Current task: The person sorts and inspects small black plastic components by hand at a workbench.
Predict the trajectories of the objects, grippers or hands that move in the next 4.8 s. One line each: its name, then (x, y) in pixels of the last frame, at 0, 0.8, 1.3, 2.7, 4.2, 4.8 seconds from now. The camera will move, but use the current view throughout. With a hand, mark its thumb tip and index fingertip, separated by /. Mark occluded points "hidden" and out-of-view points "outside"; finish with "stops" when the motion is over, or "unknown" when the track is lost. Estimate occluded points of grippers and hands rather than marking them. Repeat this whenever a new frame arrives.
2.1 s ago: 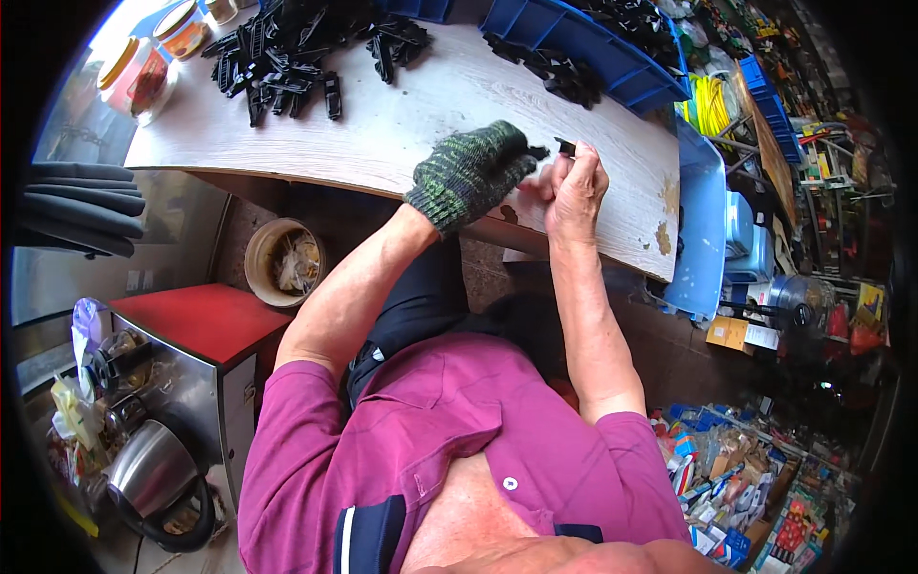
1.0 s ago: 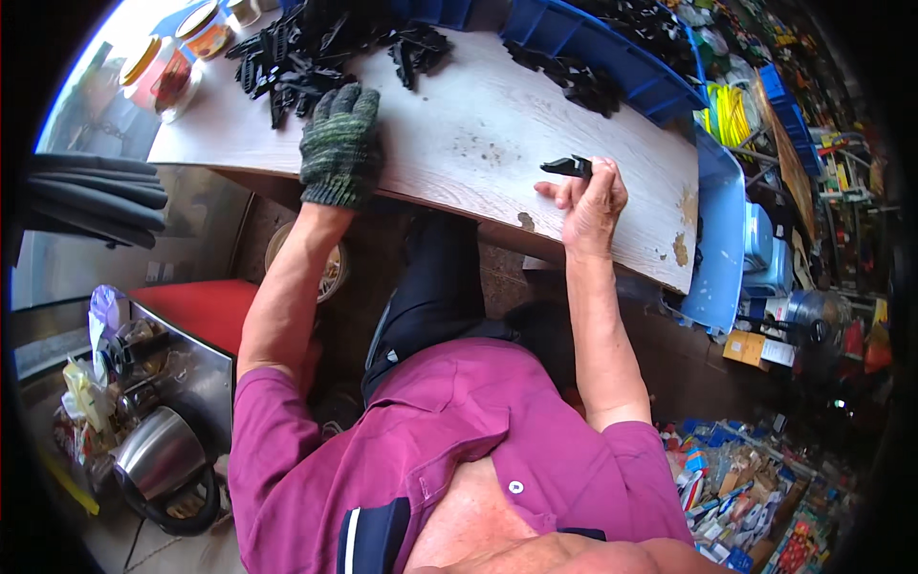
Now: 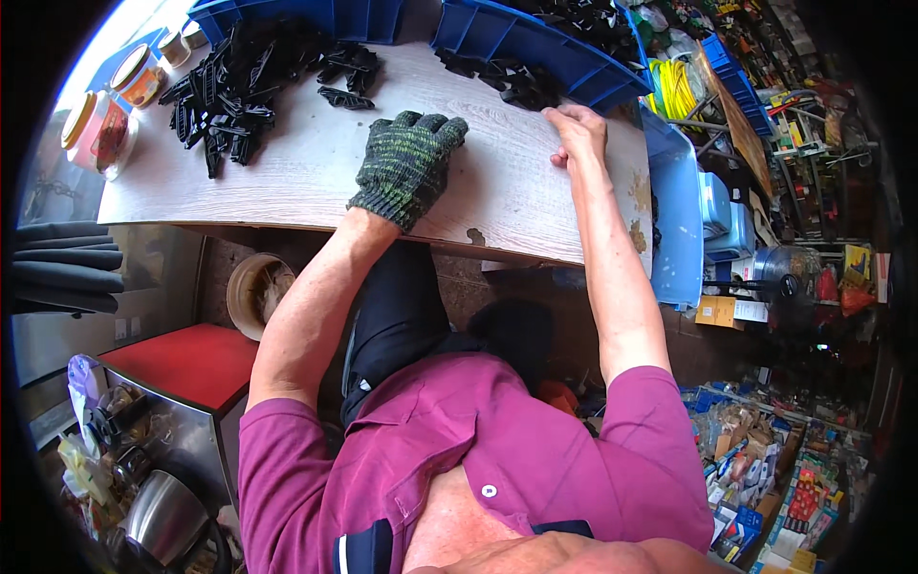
long black plastic clip body: (286, 136) (286, 136) (286, 136) (531, 184) (524, 179) (536, 178)
small black plastic lever: hidden (510, 162) hidden hidden hidden (548, 174)
left hand: (443, 149)/(458, 127) (496, 169)/(504, 146) (476, 148)/(469, 137) (520, 175)/(521, 152) (511, 172)/(511, 155) (509, 170)/(514, 160)
right hand: (547, 106)/(556, 110) (513, 151)/(501, 170) (494, 161)/(487, 165) (551, 163)/(541, 184) (537, 166)/(527, 177) (530, 185)/(527, 165)

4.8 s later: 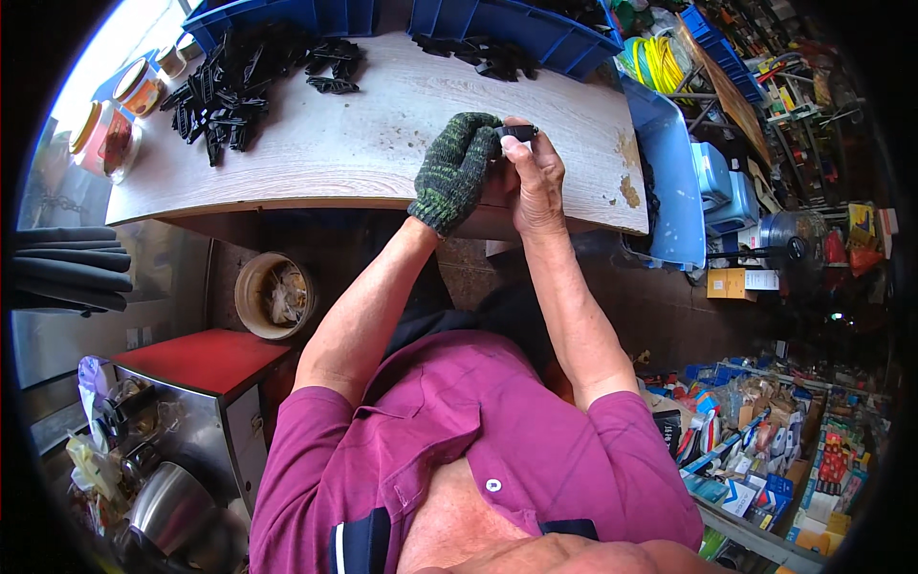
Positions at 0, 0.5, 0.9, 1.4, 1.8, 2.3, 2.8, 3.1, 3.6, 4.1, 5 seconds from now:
long black plastic clip body: (515, 133) (590, 120) hidden hidden hidden hidden hidden hidden hidden hidden hidden
small black plastic lever: (528, 131) (601, 118) hidden hidden hidden hidden hidden hidden hidden hidden hidden
small black plastic lever: hidden hidden hidden hidden (515, 102) (483, 126) (490, 128) (495, 126) (496, 129) (497, 128) (504, 132)
long black plastic clip body: (331, 85) (331, 85) (331, 85) (331, 85) (331, 85) (331, 85) (364, 91) (384, 96) (394, 105) (405, 114) (492, 142)
left hand: (489, 131)/(495, 123) (505, 142)/(505, 128) (505, 151)/(507, 136) (518, 157)/(517, 137) (485, 120)/(481, 91) (475, 112)/(473, 102) (361, 109)/(353, 85) (396, 129)/(397, 103) (409, 114)/(405, 97) (405, 111)/(386, 108) (480, 148)/(479, 137)
right hand: (511, 141)/(507, 125) (608, 116)/(601, 124) (577, 92)/(579, 100) (524, 68)/(535, 74) (522, 97)/(520, 112) (487, 118)/(483, 128) (502, 112)/(492, 136) (505, 112)/(496, 135) (508, 112)/(498, 136) (510, 115)/(501, 141) (518, 116)/(498, 136)

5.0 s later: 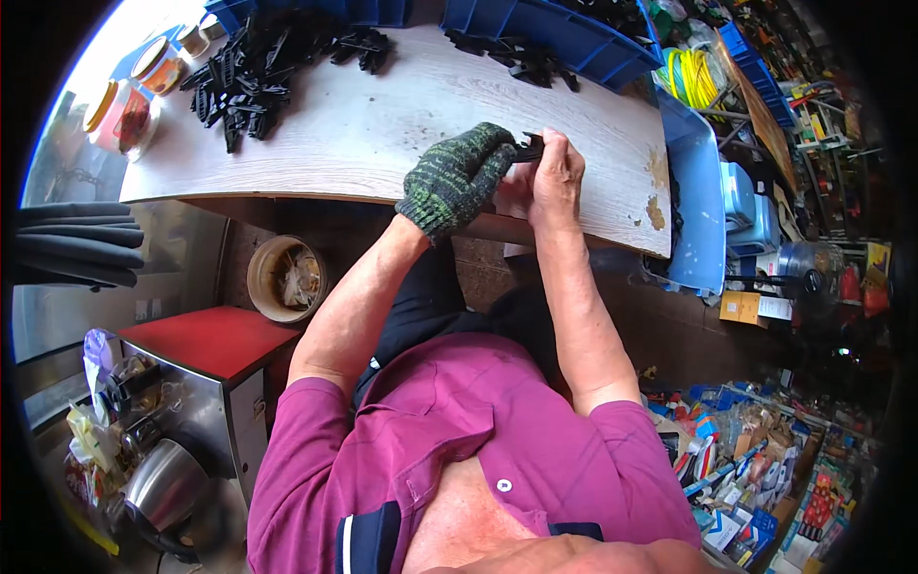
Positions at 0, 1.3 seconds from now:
left hand: (509, 156)/(509, 144) (522, 144)/(524, 120)

